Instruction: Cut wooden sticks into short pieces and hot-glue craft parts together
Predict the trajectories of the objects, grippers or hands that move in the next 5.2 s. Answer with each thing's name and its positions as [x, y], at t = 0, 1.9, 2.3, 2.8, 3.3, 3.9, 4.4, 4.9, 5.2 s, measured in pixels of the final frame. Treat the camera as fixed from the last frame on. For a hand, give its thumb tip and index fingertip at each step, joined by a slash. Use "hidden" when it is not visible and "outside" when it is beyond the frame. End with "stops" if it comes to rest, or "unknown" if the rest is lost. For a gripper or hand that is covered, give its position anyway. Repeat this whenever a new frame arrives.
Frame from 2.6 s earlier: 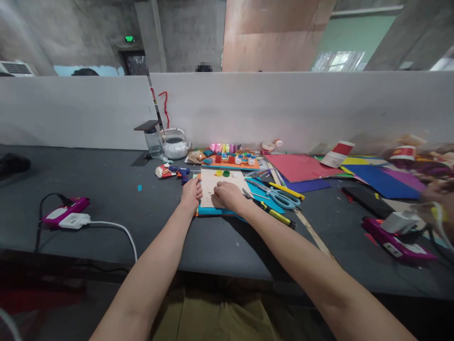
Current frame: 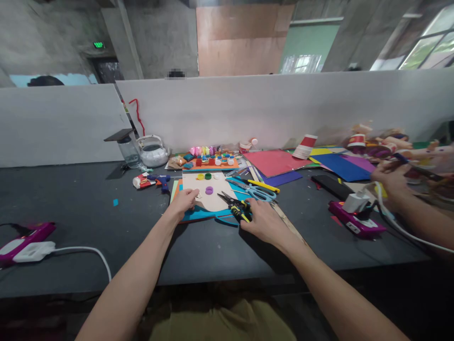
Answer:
pale wooden board with colored discs: [208, 191] [203, 178] [205, 188] stops
yellow and black pliers: [239, 207] [265, 212] stops
left hand: [203, 190]/[195, 196] [176, 160]/[179, 161] [176, 181]/[179, 183] unknown
right hand: [243, 221]/[247, 205] [219, 175]/[221, 175] [232, 200]/[231, 200] [225, 210]/[229, 206] [225, 209]/[230, 209] [233, 203]/[232, 202] [216, 204]/[217, 203] [216, 211]/[217, 212] [217, 211]/[216, 212]

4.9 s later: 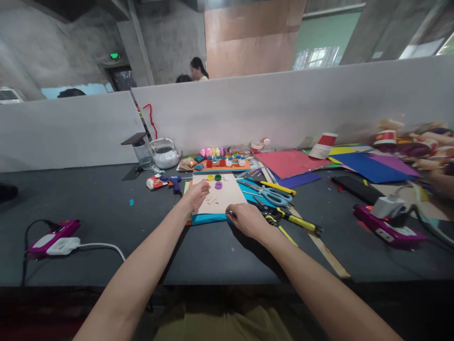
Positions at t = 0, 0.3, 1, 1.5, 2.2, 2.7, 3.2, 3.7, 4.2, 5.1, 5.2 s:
short wooden stick piece: hidden hidden hidden [206, 196] [205, 197] [204, 195] [188, 187] [163, 192] stops
left hand: [206, 180]/[212, 186] [211, 191]/[210, 188] unknown
right hand: [229, 214]/[228, 214] [229, 214]/[228, 215] [229, 214]/[228, 214] [230, 208]/[228, 208] [205, 196]/[209, 199] [201, 195]/[207, 199] [186, 182]/[188, 186] [160, 184]/[165, 188] [160, 194]/[170, 199] [171, 183]/[176, 180] [171, 183]/[176, 181]

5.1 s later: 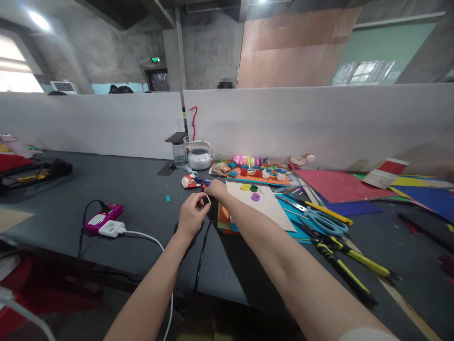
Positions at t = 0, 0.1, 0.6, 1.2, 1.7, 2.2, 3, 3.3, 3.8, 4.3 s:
dark blue hot glue gun: [205, 183] [206, 182] [218, 180] [244, 172] [261, 185] [276, 198] [271, 205] stops
short wooden stick piece: [208, 197] [207, 197] [209, 201] [214, 189] [225, 197] [240, 208] [231, 205] [231, 205] [235, 203] [235, 202]
left hand: [207, 203]/[208, 197] [207, 202]/[207, 196] [208, 204]/[208, 200] [216, 188]/[214, 184] [196, 191]/[195, 189] [240, 212]/[241, 205] [232, 209]/[232, 201] [232, 208]/[232, 201] [237, 208]/[238, 200] [236, 208]/[236, 200]
right hand: [206, 186]/[210, 184] [206, 186]/[210, 185] [212, 186]/[214, 186] [238, 181]/[246, 182] [258, 196]/[263, 195] [280, 210]/[280, 211] [278, 214]/[269, 218] [283, 208]/[267, 220] stops

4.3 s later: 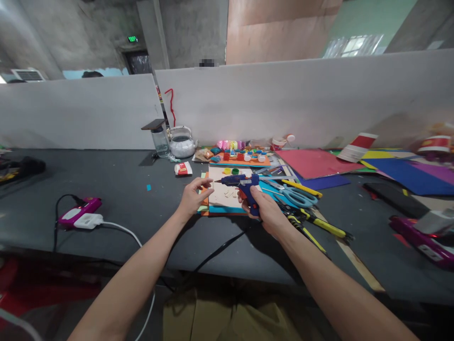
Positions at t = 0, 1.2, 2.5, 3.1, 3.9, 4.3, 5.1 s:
dark blue hot glue gun: [243, 184] [242, 184] [242, 185] [241, 185] [241, 185] [241, 185] [217, 167]
short wooden stick piece: [211, 184] [211, 184] [210, 184] [210, 184] [209, 184] [209, 184] [176, 168]
left hand: [213, 189]/[213, 182] [213, 189]/[213, 182] [212, 189]/[212, 182] [212, 188]/[211, 181] [211, 188]/[210, 181] [211, 188]/[209, 181] [179, 171]/[176, 168]
right hand: [249, 185]/[241, 196] [248, 185]/[240, 197] [247, 186]/[239, 197] [246, 187]/[239, 197] [247, 187]/[238, 198] [246, 188]/[238, 198] [224, 165]/[214, 172]

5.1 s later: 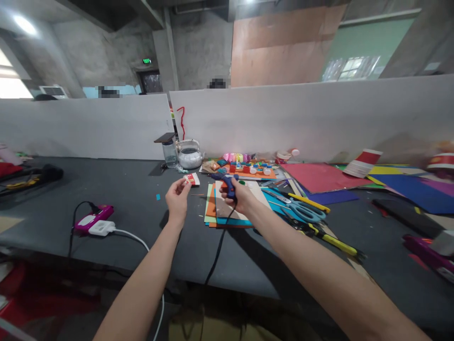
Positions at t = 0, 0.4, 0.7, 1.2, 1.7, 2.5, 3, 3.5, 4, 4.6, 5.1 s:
dark blue hot glue gun: [226, 180] [202, 185] [206, 188] stops
short wooden stick piece: [187, 179] [190, 182] [200, 186] [214, 195] [226, 203] [234, 213] [237, 215] stops
short wooden stick piece: hidden hidden hidden hidden [231, 204] [239, 214] stops
left hand: [190, 183]/[186, 179] [191, 184]/[187, 181] [201, 189]/[198, 184] [216, 199]/[215, 193] [226, 207]/[225, 201] [230, 216]/[234, 212] [235, 218]/[237, 213] stops
right hand: [231, 178]/[222, 184] [199, 179]/[198, 182] [222, 186]/[223, 187] [229, 201]/[233, 200] [231, 207]/[230, 201] [241, 217]/[238, 215] stops

